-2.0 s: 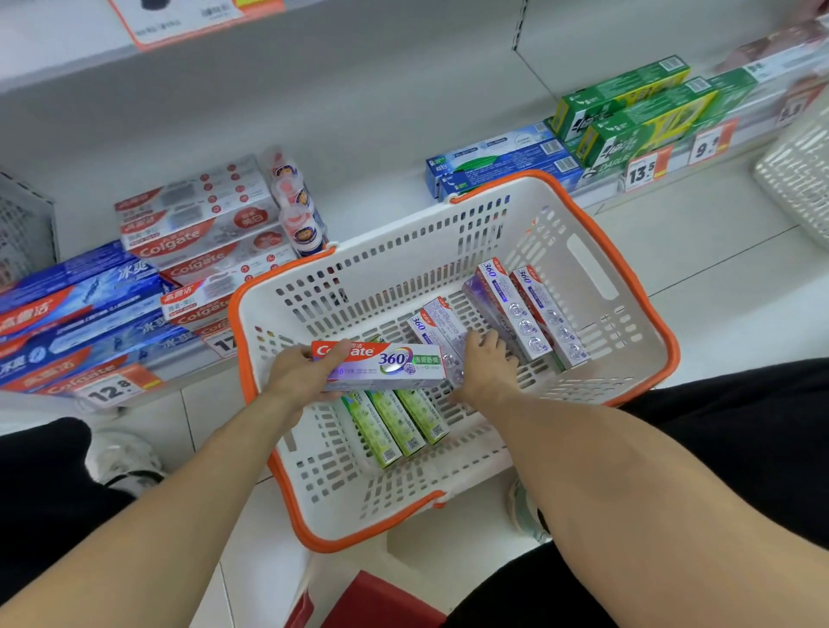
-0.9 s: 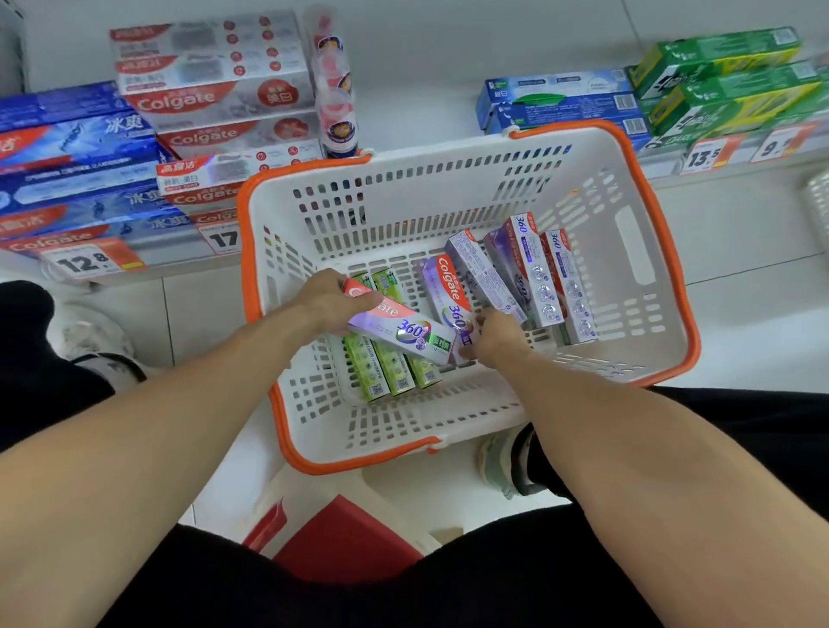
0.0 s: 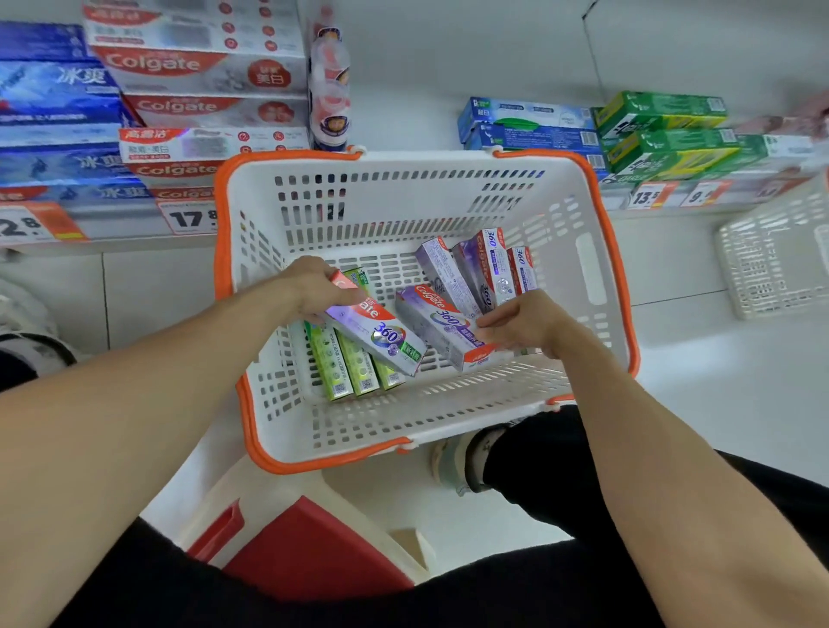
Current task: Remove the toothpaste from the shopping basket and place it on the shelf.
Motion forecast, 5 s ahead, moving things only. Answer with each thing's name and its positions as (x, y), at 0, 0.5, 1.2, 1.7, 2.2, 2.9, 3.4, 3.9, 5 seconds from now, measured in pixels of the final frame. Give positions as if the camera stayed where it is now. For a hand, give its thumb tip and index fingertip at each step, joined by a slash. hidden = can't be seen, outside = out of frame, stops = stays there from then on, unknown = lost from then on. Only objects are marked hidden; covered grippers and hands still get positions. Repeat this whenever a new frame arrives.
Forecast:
Colgate 360 toothpaste box with green label: (373, 325) (371, 334) (383, 343) (411, 298) (448, 184) outside hidden hidden hidden
Colgate 360 toothpaste box with purple label: (444, 325) (416, 326) (423, 321) (479, 254) (486, 110) outside hidden hidden hidden
left hand: (366, 294)/(343, 292) (392, 314)/(374, 307) (400, 333)/(388, 326) (379, 275)/(381, 249) (370, 97)/(387, 115) unknown
right hand: (476, 338)/(480, 328) (448, 380)/(451, 359) (428, 326)/(415, 360) (510, 276)/(508, 280) (588, 117)/(567, 102) outside unknown

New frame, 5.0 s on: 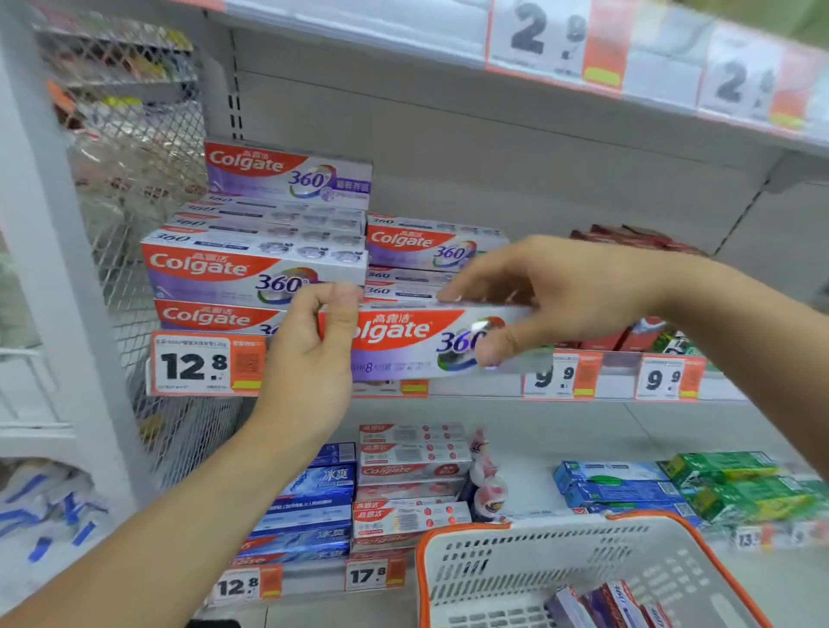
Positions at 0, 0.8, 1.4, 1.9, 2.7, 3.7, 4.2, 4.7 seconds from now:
Colgate 360 toothpaste box with green label: (434, 342) (429, 251) stops
Colgate 360 toothpaste box with green label: (570, 611) (570, 611) (570, 611) (570, 611) (570, 611) outside outside (675, 603)
Colgate 360 toothpaste box with green label: (623, 606) (623, 606) (623, 606) (623, 606) (623, 606) outside (721, 603) (674, 548)
left hand: (348, 289)/(366, 295) (364, 311)/(324, 246) (362, 317)/(325, 245) (470, 334)/(465, 319) outside outside (625, 598)/(627, 612) (634, 515)/(637, 532)
right hand: (472, 350)/(442, 306) (463, 258)/(448, 227) (462, 259)/(438, 230) (542, 414)/(528, 410) outside outside (738, 592)/(732, 594) (747, 567)/(710, 549)

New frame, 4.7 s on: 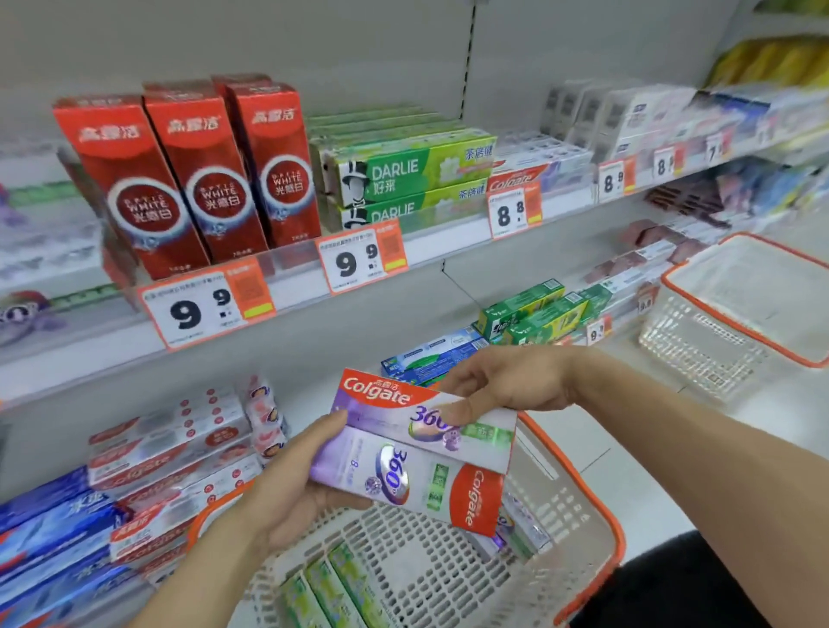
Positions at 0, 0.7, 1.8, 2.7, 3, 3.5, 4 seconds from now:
Colgate 360 toothpaste box with green label: (407, 479) (259, 512) outside (346, 494) (301, 459) (125, 381) outside
Colgate 360 toothpaste box with green label: (425, 420) (362, 407) outside outside stops
left hand: (348, 418)/(378, 425) (231, 483)/(253, 478) outside (313, 425)/(312, 370) (332, 474)/(334, 418) (7, 448)/(1, 342) outside
right hand: (445, 423)/(436, 413) (406, 402)/(386, 398) outside (336, 443)/(302, 361) (319, 418)/(288, 340) (213, 395)/(231, 318) outside

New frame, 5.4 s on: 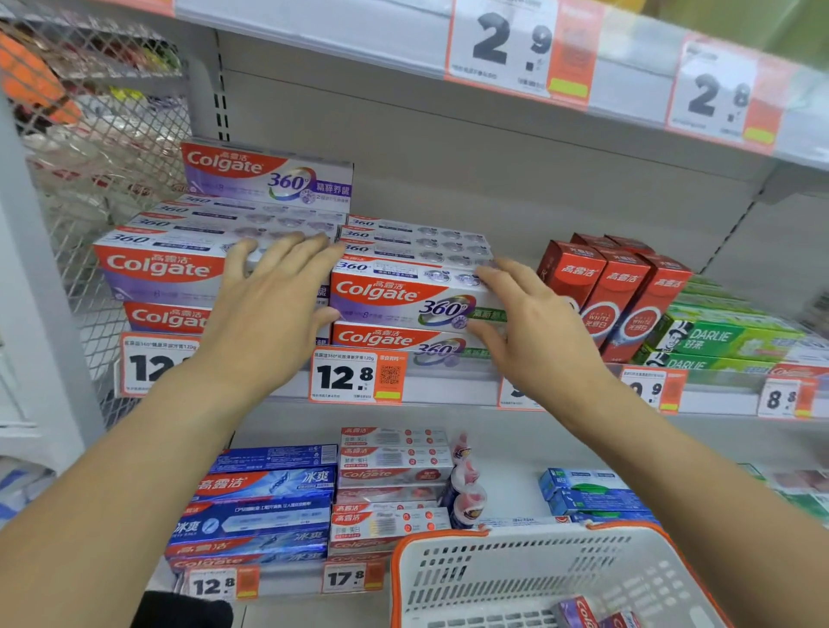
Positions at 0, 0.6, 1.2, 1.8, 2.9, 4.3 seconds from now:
Colgate 360 toothpaste box with purple label: (576, 614) (576, 614) (576, 614) (576, 614) outside (461, 493)
Colgate 360 toothpaste box with green label: (620, 620) (620, 620) (620, 620) (620, 620) outside (491, 384)
left hand: (333, 310)/(338, 240) (335, 320)/(350, 242) (372, 324)/(372, 245) outside outside (417, 419)/(397, 378)
right hand: (470, 322)/(481, 265) (462, 330)/(462, 243) (481, 338)/(484, 297) outside outside (534, 409)/(503, 373)

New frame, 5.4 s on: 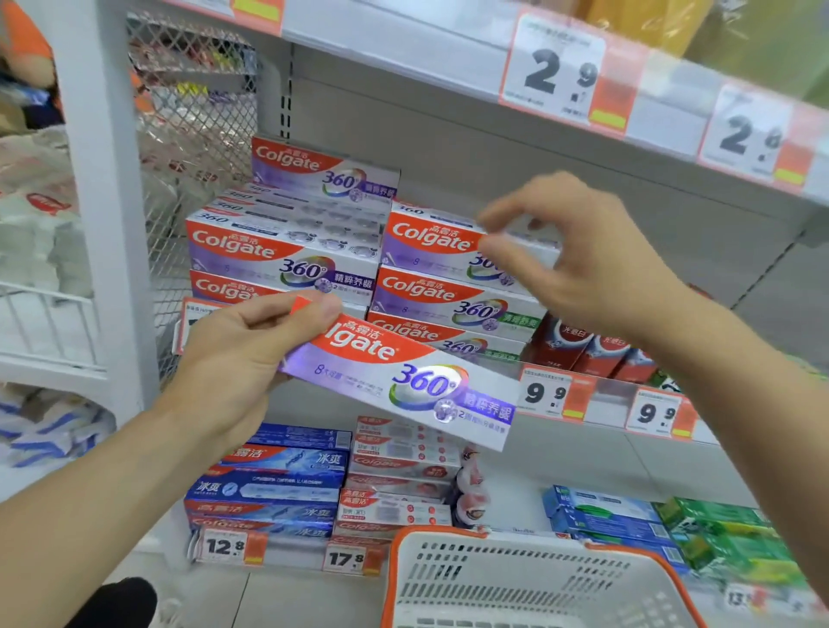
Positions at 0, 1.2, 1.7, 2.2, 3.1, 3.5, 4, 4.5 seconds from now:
Colgate 360 toothpaste box with purple label: (325, 176) (325, 176) (325, 176) (325, 167) (313, 171) (296, 167) stops
Colgate 360 toothpaste box with purple label: (399, 373) (276, 184) (287, 205) stops
left hand: (332, 312)/(338, 305) (218, 210)/(178, 181) (236, 228)/(184, 182) (328, 244)/(315, 185) (331, 244)/(318, 181) (330, 243)/(317, 187) (328, 240)/(316, 184) (451, 418)/(432, 419)
right hand: (485, 241)/(479, 223) (319, 192)/(330, 147) (345, 241)/(342, 188) (369, 165)/(367, 165) (385, 184)/(375, 170) (381, 187)/(372, 181) (381, 186)/(377, 176) (462, 378)/(459, 374)

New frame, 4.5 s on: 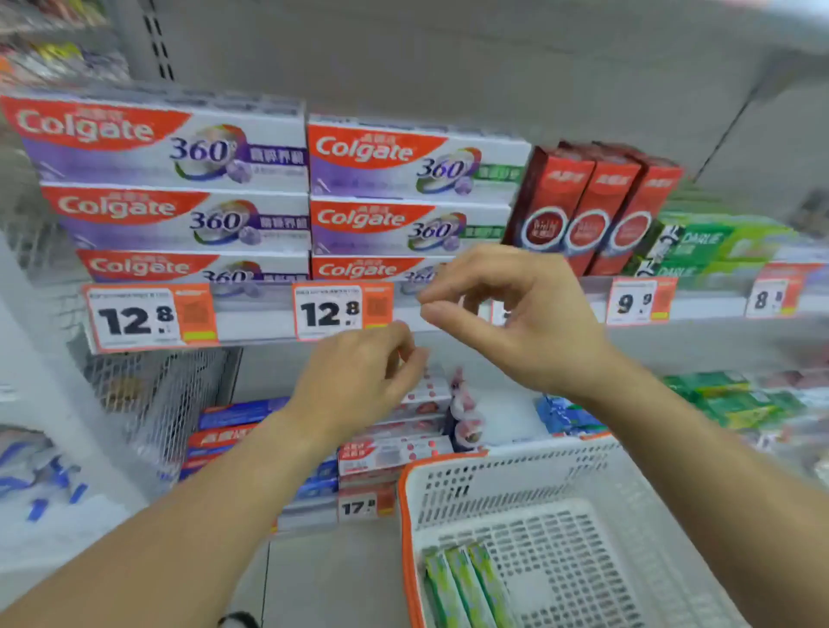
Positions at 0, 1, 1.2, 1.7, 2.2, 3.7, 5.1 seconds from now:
green Darlie toothpaste box: (469, 588) (492, 623) (514, 617) (540, 615) (659, 575) outside outside
green Darlie toothpaste box: (491, 585) (500, 610) (520, 617) (553, 601) (600, 484) (718, 192) (696, 167)
left hand: (427, 351)/(408, 358) (468, 611)/(446, 547) (494, 602)/(468, 553) (512, 570)/(500, 554) (596, 513)/(535, 505) (680, 269)/(673, 297) (637, 315)/(644, 268)
right hand: (426, 304)/(422, 300) outside/(510, 613) outside/(528, 611) outside/(561, 600) (603, 508)/(581, 488) (747, 196)/(732, 167) (731, 205)/(725, 158)

